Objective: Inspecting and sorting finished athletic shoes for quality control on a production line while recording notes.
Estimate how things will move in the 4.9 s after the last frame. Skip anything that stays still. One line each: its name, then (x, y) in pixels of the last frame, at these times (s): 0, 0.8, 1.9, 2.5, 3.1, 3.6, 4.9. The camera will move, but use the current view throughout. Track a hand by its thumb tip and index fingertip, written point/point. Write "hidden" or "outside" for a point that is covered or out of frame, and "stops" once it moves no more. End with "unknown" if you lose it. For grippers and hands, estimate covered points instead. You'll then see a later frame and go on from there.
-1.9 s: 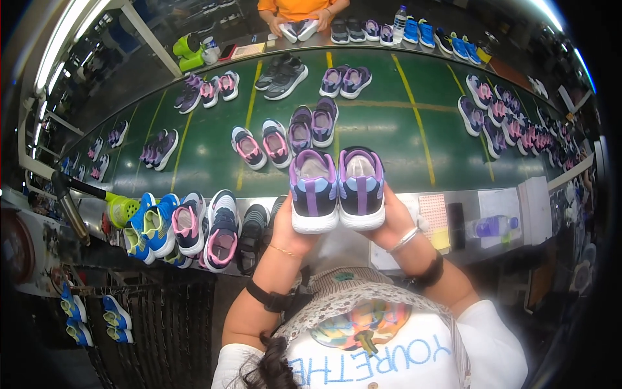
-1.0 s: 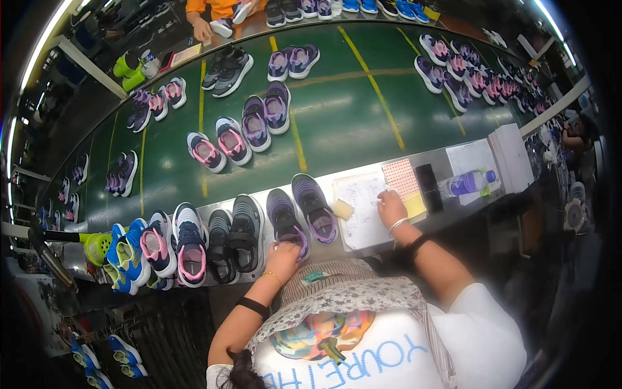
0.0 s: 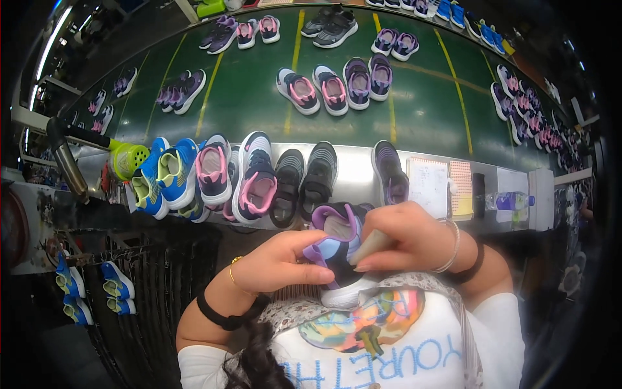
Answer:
purple and black sneaker, left foot: (338, 251) (339, 244) (325, 248) (323, 165) (325, 180) (377, 174) (493, 125)
purple and black sneaker, right foot: (390, 173) (390, 173) (390, 173) (390, 173) (359, 175) (400, 133) (511, 123)
purple and black sneaker, left foot: (357, 83) (357, 83) (357, 83) (357, 83) (357, 83) (357, 83) (372, 82)
purple and black sneaker, right foot: (380, 77) (380, 77) (380, 77) (380, 77) (380, 77) (380, 77) (397, 71)
navy, white and pink sneaker, left foot: (297, 90) (297, 90) (297, 90) (297, 90) (297, 90) (297, 90) (284, 73)
navy, white and pink sneaker, right foot: (330, 89) (330, 89) (330, 89) (330, 89) (330, 89) (330, 89) (310, 81)
small yellow rubber eraser: (370, 247) (345, 253) hidden (421, 186) (407, 191) stops
left hand: (331, 282)/(343, 252) (332, 279)/(343, 255) (310, 294)/(328, 261) (313, 218)/(321, 195) (327, 221)/(334, 209) (312, 187)/(313, 181) (299, 123)/(291, 110)
right hand: (361, 270)/(365, 246) (343, 265)/(361, 251) (343, 283)/(337, 279) (412, 188)/(420, 186) (342, 226)/(340, 206) (449, 151)/(413, 139) (377, 117)/(382, 103)

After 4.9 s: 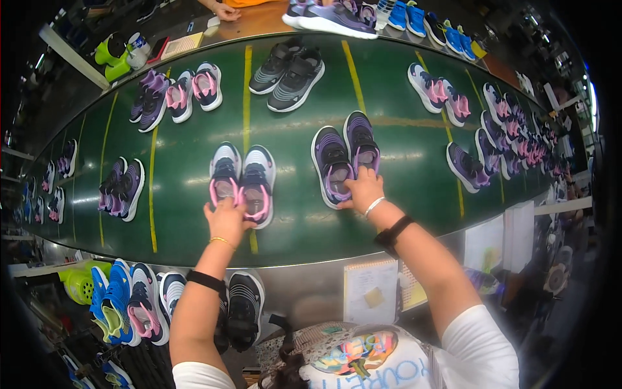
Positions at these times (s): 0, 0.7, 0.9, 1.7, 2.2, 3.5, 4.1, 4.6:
purple and black sneaker, left foot: (332, 166) (315, 211) (309, 219) (310, 310) (300, 315) (294, 300) (300, 306) (294, 299)
purple and black sneaker, right foot: (363, 146) (358, 203) (357, 214) (367, 294) (369, 299) (360, 290) (362, 294) (341, 286)
navy, white and pink sneaker, left foot: (224, 178) (184, 200) stops
navy, white and pink sneaker, right foot: (258, 186) (212, 201) stops
left hand: (253, 227)/(242, 211) (305, 234)/(300, 215) (296, 251)/(298, 230) (276, 327)/(309, 312) (278, 339)/(291, 310) (250, 329)/(310, 304) (255, 342)/(307, 300) (249, 314)/(299, 288)
right hand: (340, 206)/(345, 185) (368, 226)/(367, 208) (369, 241)/(359, 220) (398, 303)/(362, 297) (398, 315)/(376, 290) (394, 310)/(345, 307) (398, 315)/(343, 311) (337, 355)/(330, 334)

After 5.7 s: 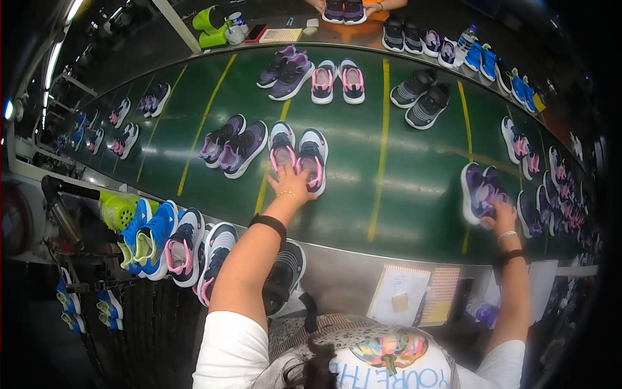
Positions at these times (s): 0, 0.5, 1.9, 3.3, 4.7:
purple and black sneaker, left foot: (474, 193) (501, 185) stops
purple and black sneaker, right foot: (495, 191) (516, 195) stops
navy, white and pink sneaker, left foot: (282, 153) (348, 182) (341, 246) (334, 257) (374, 254)
navy, white and pink sneaker, right foot: (312, 161) (374, 198) (397, 250) (406, 257) (408, 213)
left hand: (315, 200)/(307, 173) (359, 237)/(356, 218) (281, 255)/(322, 222) (318, 255)/(341, 243) (313, 265)/(337, 244)
right hand: (483, 224)/(490, 206) (380, 225)/(394, 199) (426, 286)/(412, 244) (436, 263)/(409, 254) (452, 286)/(412, 246)

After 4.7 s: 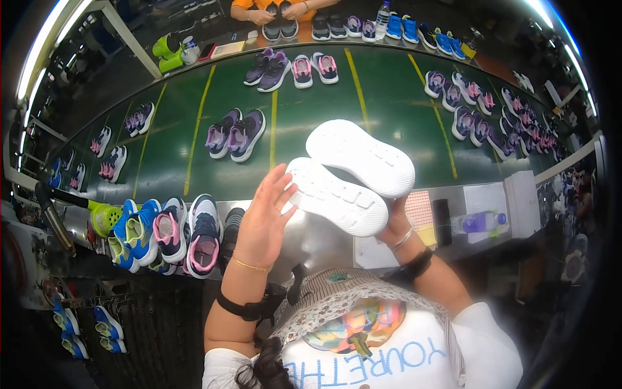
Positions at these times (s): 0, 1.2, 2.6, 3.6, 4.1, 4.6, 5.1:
navy, white and pink sneaker, left foot: (336, 197) (444, 115) stops
navy, white and pink sneaker, right foot: (361, 158) (468, 121) stops
purple and black sneaker, left foot: (224, 133) (246, 133) (297, 171) (293, 224) (296, 217) (294, 205) (300, 199)
purple and black sneaker, right foot: (247, 134) (271, 126) (360, 173) (365, 222) (358, 214) (367, 205) (356, 202)
left hand: (264, 181)/(286, 171) (272, 160)/(262, 156) (274, 201)/(279, 164) (254, 223)/(284, 201) (283, 213)/(289, 185) (276, 196)/(304, 188) (272, 192)/(300, 179)
right hand: (412, 188)/(363, 169) (404, 178)/(405, 154) (382, 207)/(376, 172) (391, 215)/(372, 196) (379, 208)/(375, 181) (386, 188)/(356, 189) (380, 185)/(347, 184)

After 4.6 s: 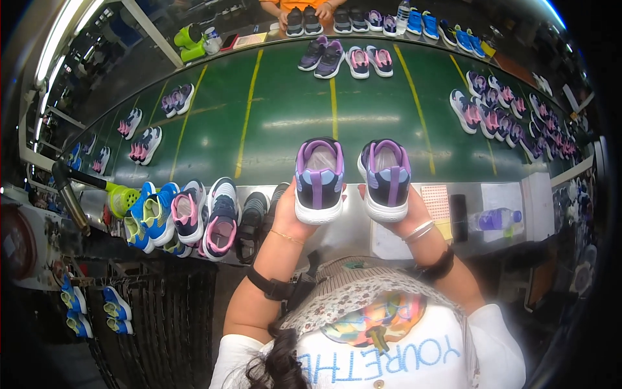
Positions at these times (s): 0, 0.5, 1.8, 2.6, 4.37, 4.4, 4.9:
purple and black sneaker, left foot: (319, 181) (328, 173) (368, 173) (443, 142) (434, 146) (432, 143) (439, 93)
purple and black sneaker, right foot: (386, 180) (383, 170) (391, 134) hidden (445, 150) (445, 144) (445, 99)
left hand: (300, 174)/(327, 167) (298, 169)/(324, 158) (287, 167)/(295, 164) (358, 227)/(362, 214) (343, 242)/(346, 225) (341, 243)/(342, 226) (341, 244)/(341, 231)
right hand: (402, 171)/(375, 170) (397, 166)/(367, 164) (425, 179)/(383, 160) (446, 194)/(447, 195) (423, 209)/(429, 192) (422, 201)/(427, 185) (413, 203)/(412, 188)

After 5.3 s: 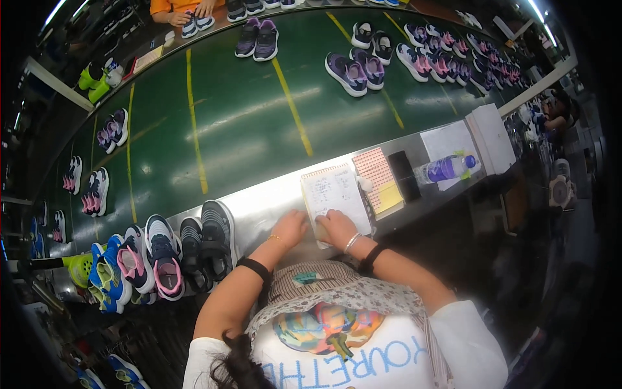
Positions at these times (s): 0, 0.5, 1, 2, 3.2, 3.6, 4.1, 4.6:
small yellow rubber eraser: (322, 230) (371, 200) hidden hidden hidden hidden hidden hidden
spiral notebook: (334, 202) (330, 212) (312, 207) (289, 211) (287, 200) (285, 214) (283, 210) (278, 200)
left hand: (305, 226)/(305, 215) (304, 198)/(294, 183) (287, 196)/(276, 185) (250, 197)/(259, 187) (227, 184)/(256, 171) (246, 206)/(256, 189) (251, 195)/(260, 181) (240, 195)/(247, 178)
right hand: (321, 237)/(320, 220) (368, 208)/(380, 190) (335, 202)/(342, 181) (336, 127)/(316, 140) (336, 180)/(321, 188) (344, 197)/(344, 195) (344, 253)/(339, 249) (339, 211)/(343, 184)

